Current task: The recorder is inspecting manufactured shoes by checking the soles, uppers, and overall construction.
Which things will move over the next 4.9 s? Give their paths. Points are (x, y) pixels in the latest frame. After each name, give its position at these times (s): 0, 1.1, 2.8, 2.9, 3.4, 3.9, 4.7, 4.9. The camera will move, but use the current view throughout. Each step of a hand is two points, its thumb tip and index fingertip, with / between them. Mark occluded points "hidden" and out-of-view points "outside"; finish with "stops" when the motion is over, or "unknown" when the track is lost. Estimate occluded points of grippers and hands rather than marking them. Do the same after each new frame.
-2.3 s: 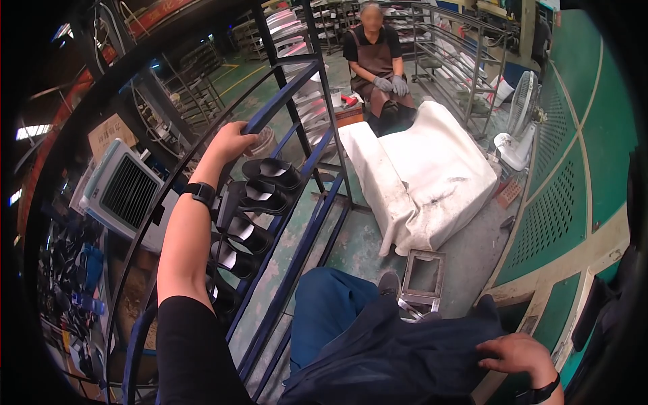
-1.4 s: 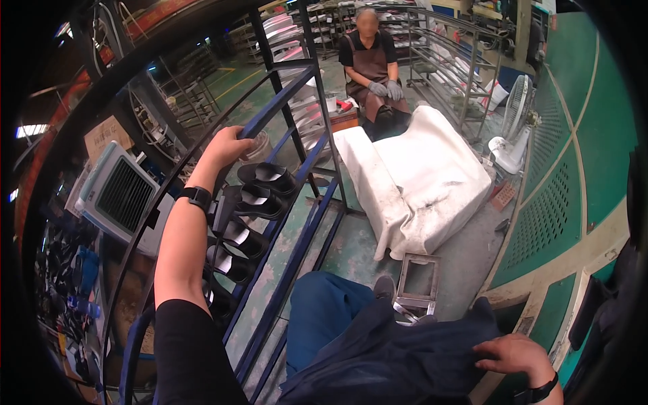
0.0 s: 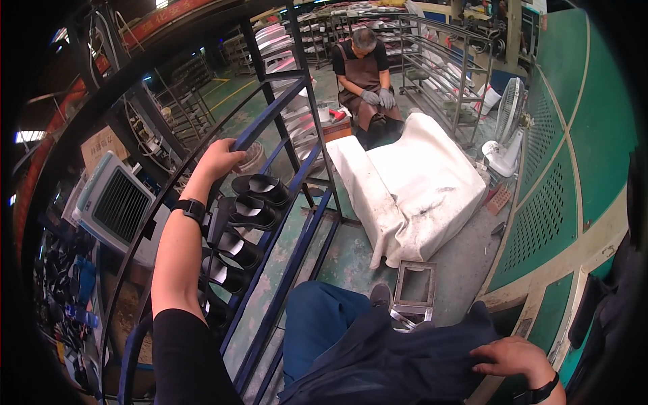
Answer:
black slip-on shoe: hidden hidden hidden hidden hidden (447, 385) (414, 346) (406, 342)
left hand: (243, 156)/(241, 150) (243, 156)/(242, 151) (239, 154)/(231, 136) (238, 149)/(235, 132) (436, 334)/(451, 323) (456, 371)/(481, 342) (410, 333)/(420, 342) (404, 327)/(414, 336)

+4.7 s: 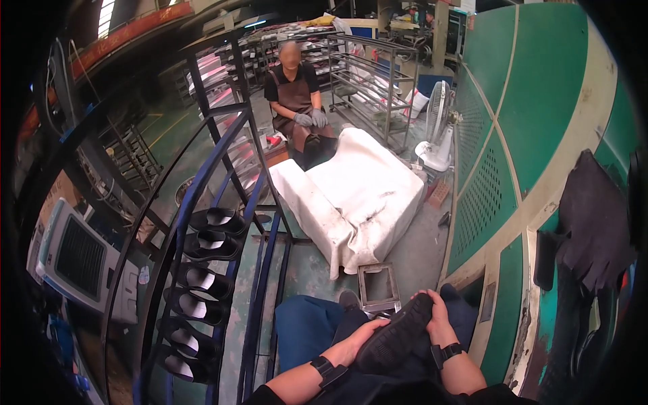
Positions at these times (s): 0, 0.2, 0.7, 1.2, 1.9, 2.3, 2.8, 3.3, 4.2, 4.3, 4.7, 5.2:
black slip-on shoe: (396, 332) (387, 331) (375, 341) (380, 336) (378, 339) (378, 339) (378, 341) (378, 344) (375, 333) (377, 333) (377, 340) (376, 340)
left hand: (388, 322)/(399, 328) (381, 319)/(392, 324) (364, 320)/(367, 319) (382, 288)/(390, 294) (382, 286)/(392, 293) (383, 296)/(390, 304) (380, 298)/(389, 304) (381, 302)/(391, 305) (353, 329)/(374, 336) (355, 332)/(376, 335) (357, 343)/(375, 341) (362, 356)/(363, 330)
right hand: (429, 290)/(421, 294) (419, 289)/(411, 293) (398, 294)/(389, 295) (391, 296)/(382, 299) (388, 300)/(380, 302) (389, 302)/(378, 304) (387, 304)/(378, 306) (386, 306)/(380, 306) (400, 273)/(380, 284) (402, 276)/(382, 284) (402, 281)/(382, 287) (390, 285)/(382, 285)

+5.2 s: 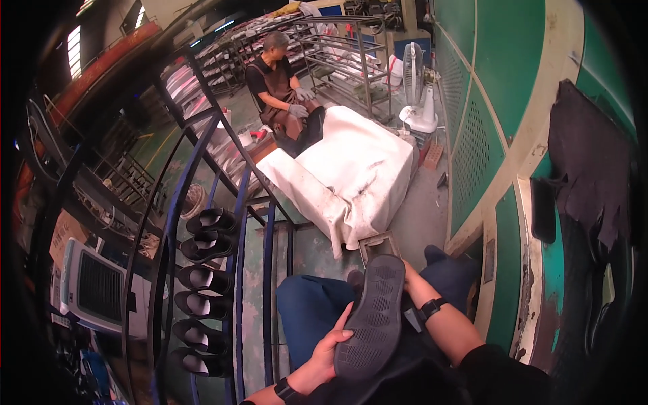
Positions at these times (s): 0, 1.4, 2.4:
black slip-on shoe: (373, 318) (364, 289) (189, 349)
left hand: (350, 335)/(355, 309) (348, 320)/(345, 286) (218, 331)/(209, 343)
right hand: (384, 260)/(376, 262) (373, 277)/(357, 271) (356, 284)/(345, 287)

